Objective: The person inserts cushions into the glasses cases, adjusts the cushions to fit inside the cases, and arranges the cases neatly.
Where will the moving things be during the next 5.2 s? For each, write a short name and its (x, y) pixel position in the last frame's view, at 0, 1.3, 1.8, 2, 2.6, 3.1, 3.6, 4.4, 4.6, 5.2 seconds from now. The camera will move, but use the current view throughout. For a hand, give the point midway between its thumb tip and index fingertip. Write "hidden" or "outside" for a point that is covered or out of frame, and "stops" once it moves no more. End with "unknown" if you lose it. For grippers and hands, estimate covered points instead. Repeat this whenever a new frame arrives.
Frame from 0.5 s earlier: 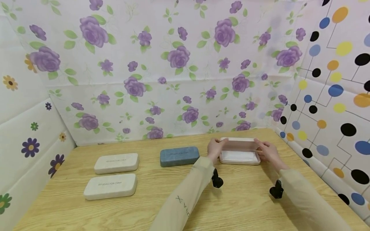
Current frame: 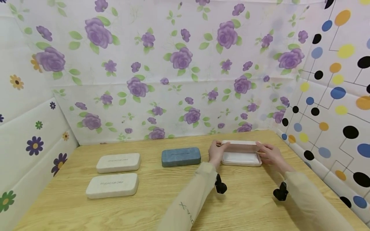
white glasses case: (241, 154) (241, 156) (241, 157) (241, 157) (241, 157) (242, 158) (240, 164) (223, 173) (218, 173) (201, 174)
left hand: (223, 142) (222, 147) (222, 148) (222, 149) (222, 152) (222, 155) (219, 161) (202, 170) (197, 171) (178, 173)
right hand: (255, 143) (255, 146) (255, 148) (255, 149) (255, 152) (255, 156) (253, 161) (239, 170) (234, 170) (217, 171)

